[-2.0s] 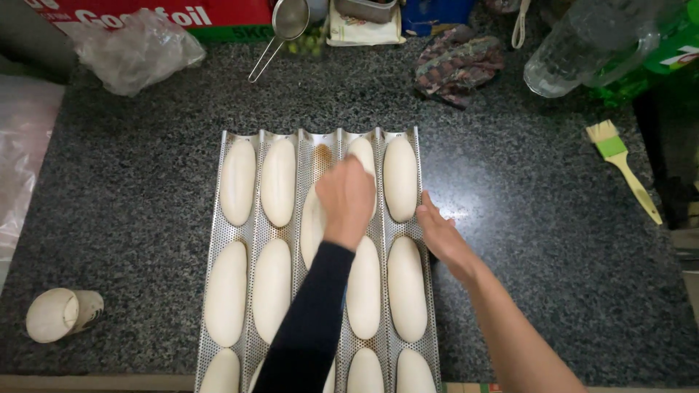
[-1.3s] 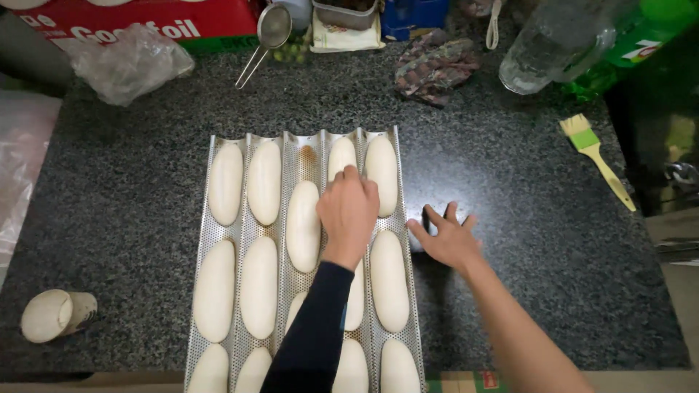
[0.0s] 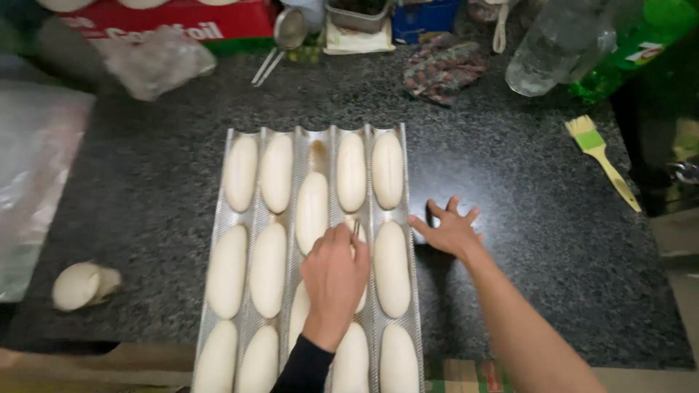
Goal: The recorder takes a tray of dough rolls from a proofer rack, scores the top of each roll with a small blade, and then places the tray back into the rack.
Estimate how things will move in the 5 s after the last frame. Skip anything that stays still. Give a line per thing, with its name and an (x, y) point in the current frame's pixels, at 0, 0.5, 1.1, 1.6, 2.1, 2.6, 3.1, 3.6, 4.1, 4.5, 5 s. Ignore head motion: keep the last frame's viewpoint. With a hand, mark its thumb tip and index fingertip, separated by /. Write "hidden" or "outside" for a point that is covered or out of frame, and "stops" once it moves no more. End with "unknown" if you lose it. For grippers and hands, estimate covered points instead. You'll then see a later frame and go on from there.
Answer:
small razor blade: (356, 227) (268, 275) (271, 277) (272, 308) (273, 341) (305, 261) hidden hidden hidden hidden hidden
left hand: (356, 237)/(351, 242) (267, 286)/(261, 295) (270, 284)/(266, 290) (263, 263)/(258, 264) (275, 353)/(269, 355) (306, 273)/(301, 274) (305, 287)/(302, 288) (302, 346)/(297, 346) (331, 303)/(324, 302) (336, 345)/(331, 342) (347, 344)/(342, 347)
right hand: (408, 222)/(428, 201) (465, 192)/(471, 192) (385, 247)/(379, 250) (377, 253)/(371, 258) (376, 251)/(371, 254) (397, 251)/(390, 255) (403, 252)/(396, 258) (428, 237)/(429, 229) (449, 260)/(447, 233) (447, 263)/(446, 232) (436, 260)/(435, 230)

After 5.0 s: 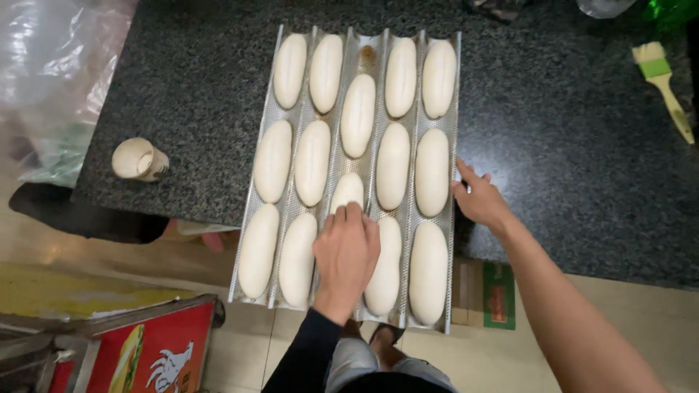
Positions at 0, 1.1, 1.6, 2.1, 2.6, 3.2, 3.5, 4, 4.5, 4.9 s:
small razor blade: hidden (390, 192) (436, 150) (423, 179) (410, 213) (230, 273) (203, 260) hidden hidden hidden
left hand: (366, 218)/(361, 220) (389, 202)/(387, 203) (435, 156)/(427, 158) (445, 156)/(438, 158) (407, 224)/(400, 226) (224, 282)/(219, 286) (200, 269)/(193, 274) (204, 224)/(199, 226) (208, 252)/(203, 250) (205, 286)/(200, 287)
right hand: (454, 183)/(459, 157) (451, 183)/(457, 156) (453, 187)/(459, 160) (453, 188)/(461, 162) (445, 191)/(452, 165) (395, 185)/(394, 182) (325, 204)/(325, 201) (313, 208)/(313, 205) (307, 214)/(307, 211) (300, 212)/(301, 209)

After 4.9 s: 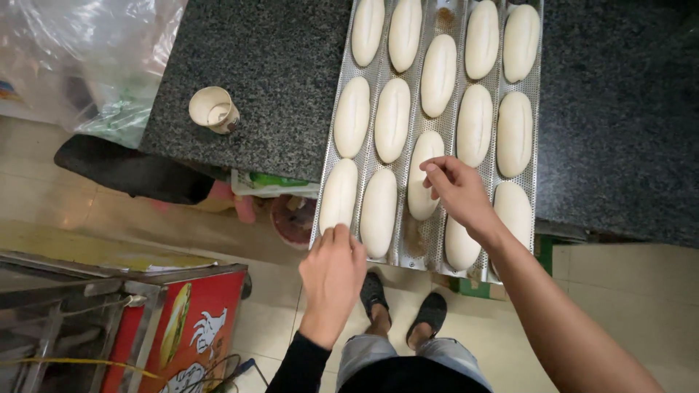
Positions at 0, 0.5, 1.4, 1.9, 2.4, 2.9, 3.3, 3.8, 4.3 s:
small razor blade: hidden hidden (438, 213) (523, 170) hidden hidden hidden hidden hidden
left hand: (354, 239)/(347, 241) (365, 191)/(358, 189) (393, 233)/(386, 235) (436, 192)/(429, 195) (427, 220)/(424, 222) (453, 231)/(444, 234) (469, 194)/(460, 195) (462, 223)/(456, 224) (435, 274)/(426, 279)
right hand: (428, 168)/(421, 168) (443, 172)/(434, 173) (507, 165)/(504, 160) (488, 191)/(489, 168) (482, 187)/(482, 166) (471, 190)/(470, 164) (467, 192)/(467, 167) (464, 186)/(462, 161) (469, 169)/(473, 152)

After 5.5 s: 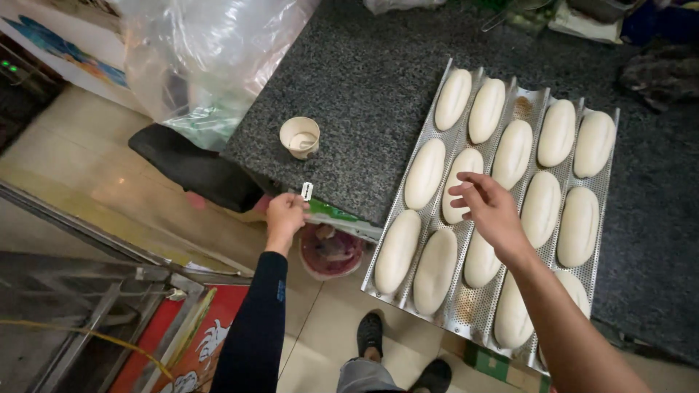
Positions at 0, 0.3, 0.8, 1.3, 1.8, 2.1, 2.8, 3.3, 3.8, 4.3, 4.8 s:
perforated metal tray of dough rolls: (499, 196) (499, 196) (499, 196) (501, 211) (520, 245) (559, 321) outside outside outside hidden hidden
small razor blade: (307, 191) (292, 196) (292, 196) (292, 196) (292, 196) (292, 196) (292, 196) hidden hidden hidden hidden
left hand: (300, 198)/(303, 203) (299, 203)/(308, 204) (321, 225)/(317, 237) (338, 222)/(337, 226) (333, 232)/(338, 246) (326, 263)/(345, 276) (375, 301)/(385, 311) outside outside outside outside
right hand: (466, 185)/(458, 176) (466, 184)/(459, 175) (497, 180)/(488, 174) (598, 283)/(577, 286) (583, 308)/(540, 315) (615, 331)/(549, 321) outside outside outside unknown

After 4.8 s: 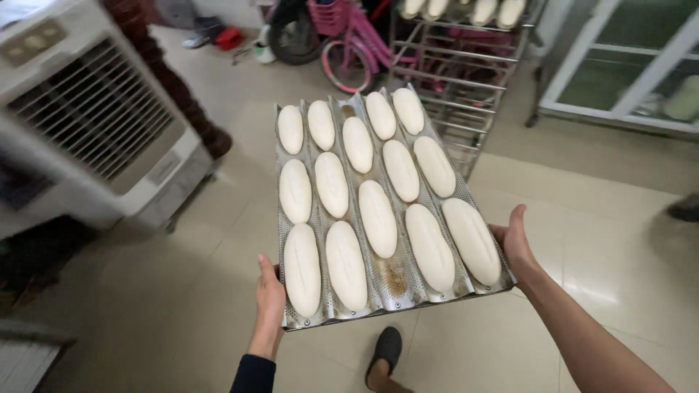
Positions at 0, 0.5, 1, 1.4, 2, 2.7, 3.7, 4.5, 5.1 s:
perforated metal tray of dough rolls: (366, 177) (375, 148) (369, 150) (370, 146) (383, 152) (376, 152) (376, 167) (397, 74) hidden
left hand: (261, 258)/(292, 267) (281, 195)/(304, 214) (284, 183)/(304, 204) (284, 183)/(305, 206) (301, 170)/(315, 188) (304, 166)/(321, 176) (318, 153)/(333, 159) (265, 127)/(260, 108) (111, 96)/(86, 91)
right hand: (520, 205)/(468, 228) (526, 250)/(477, 253) (505, 278)/(463, 273) (500, 282)/(463, 278) (490, 248)/(461, 248) (476, 235)/(458, 228) (483, 221)/(472, 214) (273, 114)/(252, 128) (112, 27)/(115, 43)

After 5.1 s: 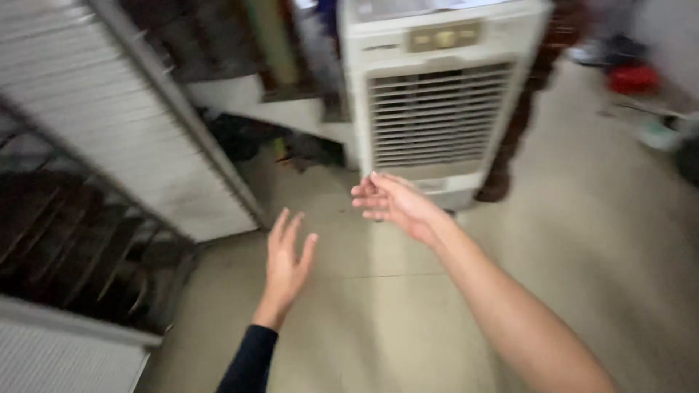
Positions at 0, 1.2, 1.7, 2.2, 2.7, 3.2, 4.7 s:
left hand: (314, 239)/(299, 215) outside outside outside outside outside outside
right hand: (376, 174)/(365, 185) outside outside outside outside outside (63, 43)/(66, 90)

